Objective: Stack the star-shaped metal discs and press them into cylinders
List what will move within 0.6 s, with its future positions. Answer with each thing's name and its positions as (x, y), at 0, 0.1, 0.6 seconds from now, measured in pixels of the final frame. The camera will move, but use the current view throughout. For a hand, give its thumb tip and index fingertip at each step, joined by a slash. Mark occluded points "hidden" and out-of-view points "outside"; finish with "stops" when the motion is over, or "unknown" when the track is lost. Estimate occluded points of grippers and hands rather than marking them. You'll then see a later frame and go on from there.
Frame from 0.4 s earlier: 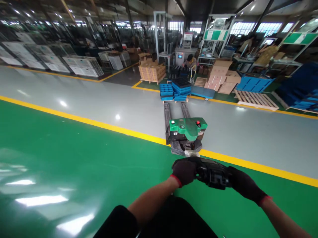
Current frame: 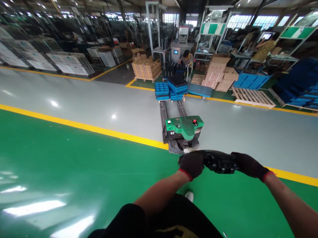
green electric pallet jack: (183, 130) (184, 127) (192, 117)
left hand: (203, 166)/(201, 160) (200, 153)/(198, 147) (190, 126)/(185, 123)
right hand: (231, 163)/(229, 161) (227, 152)/(227, 152) (213, 127)/(214, 128)

